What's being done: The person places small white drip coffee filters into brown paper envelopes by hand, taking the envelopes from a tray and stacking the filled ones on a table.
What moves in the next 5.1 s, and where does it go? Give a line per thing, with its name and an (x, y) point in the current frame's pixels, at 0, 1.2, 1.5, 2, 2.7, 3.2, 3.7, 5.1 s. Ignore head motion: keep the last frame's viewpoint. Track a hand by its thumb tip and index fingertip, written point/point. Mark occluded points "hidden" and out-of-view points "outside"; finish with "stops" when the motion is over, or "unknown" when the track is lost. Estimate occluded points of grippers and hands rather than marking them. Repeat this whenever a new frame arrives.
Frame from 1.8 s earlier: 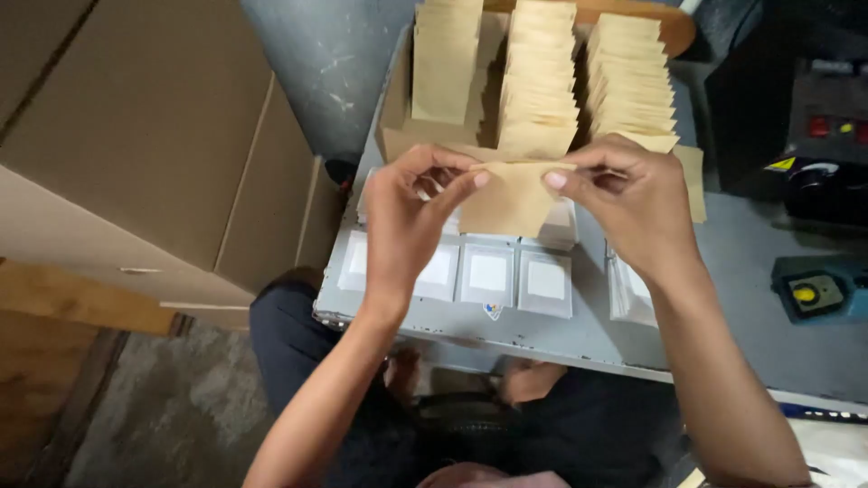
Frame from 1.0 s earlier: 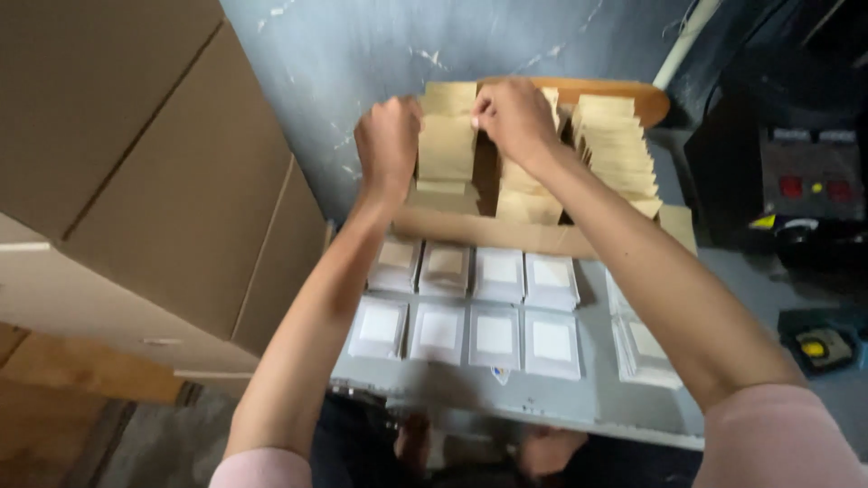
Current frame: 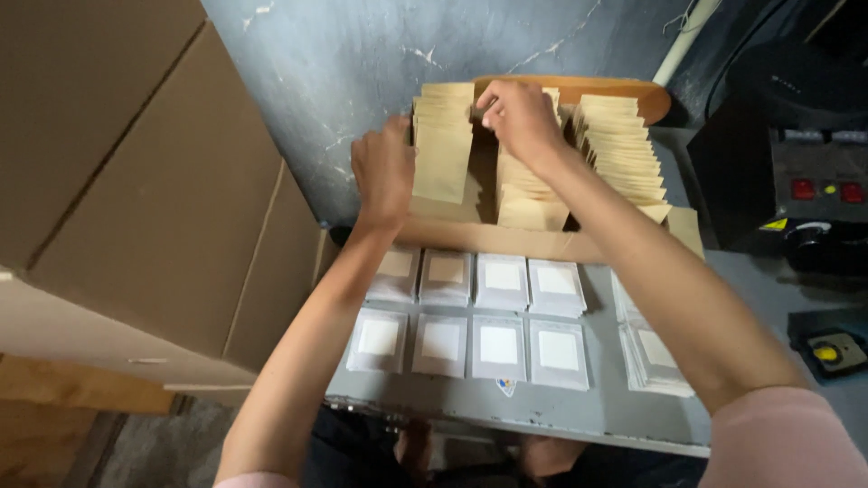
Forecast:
brown paper envelope: (685, 232) (685, 232) (685, 232) (685, 232) (700, 234) (592, 337) (528, 358) (544, 364)
left hand: (422, 149)/(411, 131) (417, 163)/(419, 149) (437, 191)/(435, 181) (528, 295)/(531, 282) (526, 317)/(533, 300) (544, 372)/(485, 273) (478, 351)/(477, 345) (491, 366)/(487, 361)
right hand: (486, 124)/(478, 112) (543, 98)/(532, 85) (705, 158)/(713, 156) (701, 259)/(719, 263) (727, 253)/(731, 258) (638, 345)/(643, 335) (569, 377)/(602, 336) (569, 367)/(583, 371)

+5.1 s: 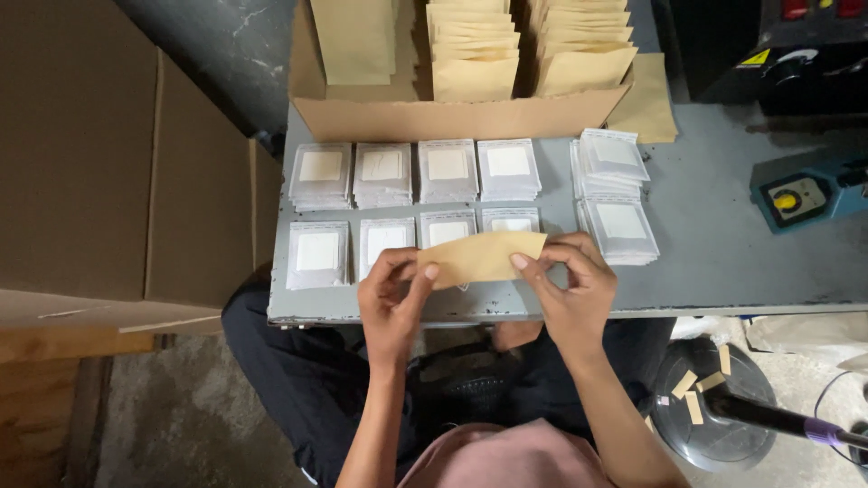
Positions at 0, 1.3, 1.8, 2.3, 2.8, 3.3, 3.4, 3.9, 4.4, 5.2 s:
brown paper envelope: (481, 259) (502, 255) (447, 247) (449, 238) (451, 232) (446, 231) (445, 230) (439, 236) (443, 240) (453, 249)
white drip coffee filter: (623, 226) (623, 226) (623, 226) (623, 226) (623, 226) (633, 222) (642, 220) (562, 257) (531, 261) hidden
left hand: (431, 267)/(426, 262) (450, 281)/(444, 254) (481, 279)/(402, 190) (477, 257)/(401, 195) (472, 240)/(405, 188) (464, 237)/(397, 190) (463, 236)/(397, 191) (438, 229)/(401, 202) (476, 242)/(391, 212) (466, 238)/(410, 222)
right hand: (515, 256)/(530, 258) (584, 250)/(559, 245) (483, 304)/(478, 260) (489, 302)/(485, 279) (638, 226)/(668, 212) (620, 241)/(671, 235) (624, 240)/(679, 236) (564, 269)/(590, 257) (523, 262)/(534, 256) (531, 269)/(531, 230)

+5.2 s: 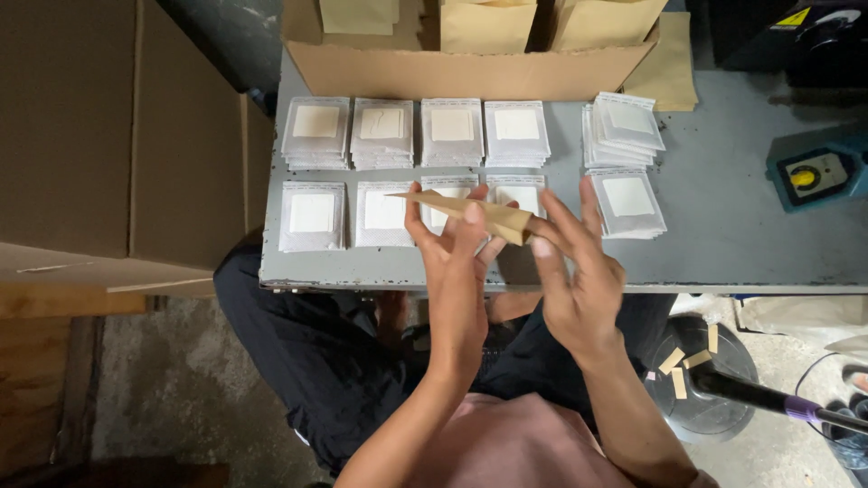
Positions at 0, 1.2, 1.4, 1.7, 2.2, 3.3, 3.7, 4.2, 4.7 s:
brown paper envelope: (464, 211) (448, 198) (442, 200) (471, 207) (367, 124) outside outside outside outside
left hand: (477, 201)/(413, 185) (404, 165)/(407, 149) (393, 166)/(403, 154) (433, 165)/(435, 162) (334, 71)/(325, 52) outside outside outside outside/(331, 15)
right hand: (542, 239)/(544, 197) (477, 245)/(462, 235) (490, 250)/(468, 223) (497, 154)/(491, 161) (433, 84)/(444, 60) outside outside outside outside

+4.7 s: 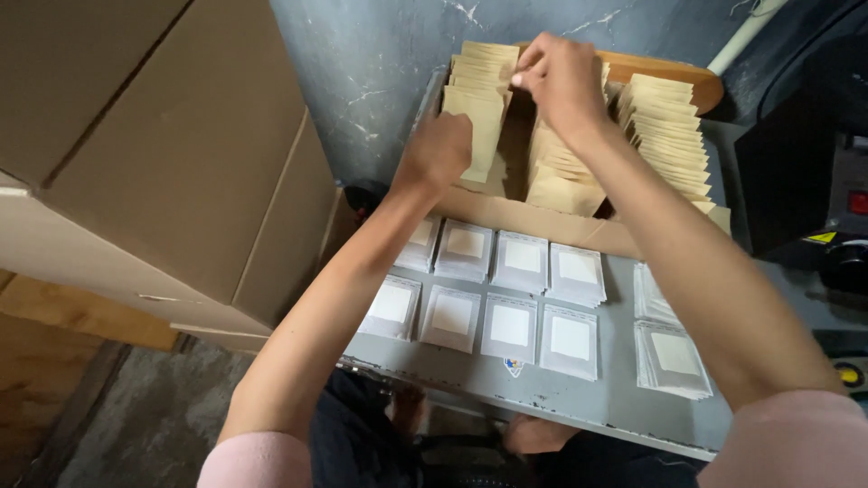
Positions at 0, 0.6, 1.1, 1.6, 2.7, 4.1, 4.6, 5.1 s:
brown paper envelope: (475, 131) (469, 129) (475, 127) (481, 127) (489, 165) stops
brown paper envelope: (719, 221) (719, 221) (719, 221) (719, 221) (720, 246) (527, 350) stops
left hand: (443, 145)/(454, 163) (458, 173)/(460, 179) (447, 165)/(475, 172) (475, 168)/(485, 178) (583, 324)/(590, 318) (485, 341)/(487, 334) (483, 343)/(489, 339) (484, 344)/(492, 344)
right hand: (516, 75)/(516, 73) (763, 148)/(787, 150) (800, 201)/(824, 199) (784, 270)/(791, 267) (756, 269)/(761, 276) (579, 358)/(609, 337) (573, 362)/(594, 355) (581, 359)/(577, 353)

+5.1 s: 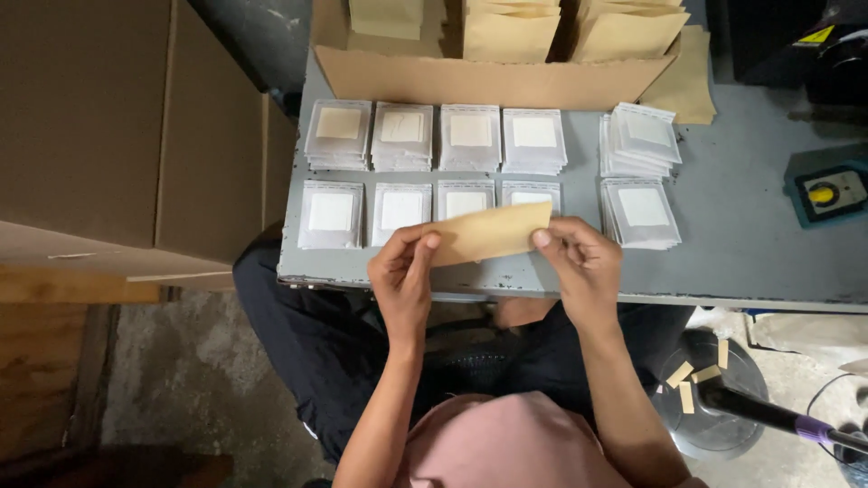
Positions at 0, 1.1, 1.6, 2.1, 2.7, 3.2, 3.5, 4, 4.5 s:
brown paper envelope: (488, 233) (502, 228) (489, 229) (471, 220) (476, 215) (475, 221) (476, 222) (483, 230) (482, 229)
white drip coffee filter: (643, 211) (643, 211) (643, 211) (643, 211) (663, 215) (575, 246) (564, 246) (546, 253) hidden
left hand: (429, 237)/(439, 236) (490, 297)/(411, 194) (522, 252)/(433, 171) (491, 227)/(424, 169) (489, 218)/(428, 173) (479, 221)/(434, 182) (487, 226)/(420, 184) (485, 227)/(425, 197) (454, 220)/(442, 199)
right hand: (538, 233)/(533, 228) (545, 275)/(549, 239) (525, 283)/(526, 264) (633, 224)/(677, 209) (655, 224)/(716, 220) (575, 248)/(591, 250) (566, 247)/(571, 243) (548, 257)/(576, 234) (546, 267)/(599, 226)

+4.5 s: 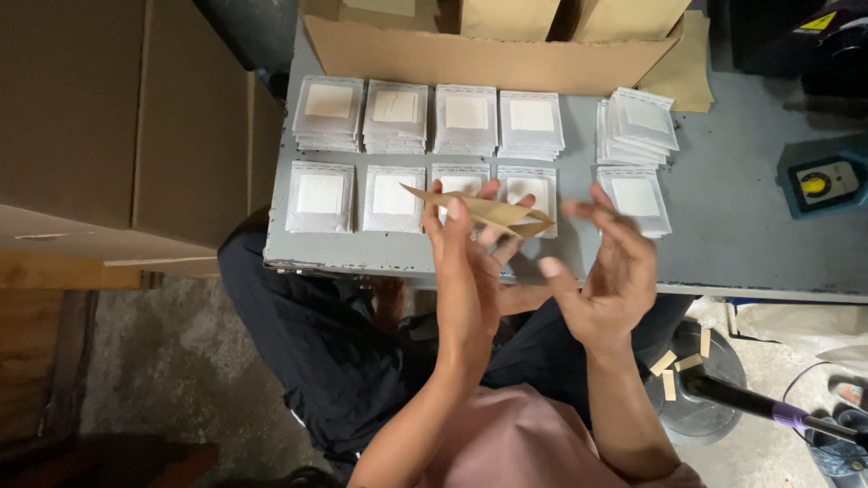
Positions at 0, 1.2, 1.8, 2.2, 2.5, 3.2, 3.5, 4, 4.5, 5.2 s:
brown paper envelope: (480, 211) (481, 177) (469, 91) outside outside outside outside stops
brown paper envelope: (684, 66) (684, 66) (684, 66) (684, 66) (684, 66) (684, 66) (684, 66) (684, 66) (684, 66) outside
left hand: (453, 200)/(438, 181) (433, 121)/(465, 126) (425, 46)/(421, 30) outside outside outside outside outside (511, 145)/(516, 118) (509, 167)/(514, 143)
right hand: (544, 252)/(601, 209) (526, 218)/(493, 230) (529, 39)/(543, 0) outside outside outside outside outside (721, 79)/(743, 78) (814, 49)/(816, 46)

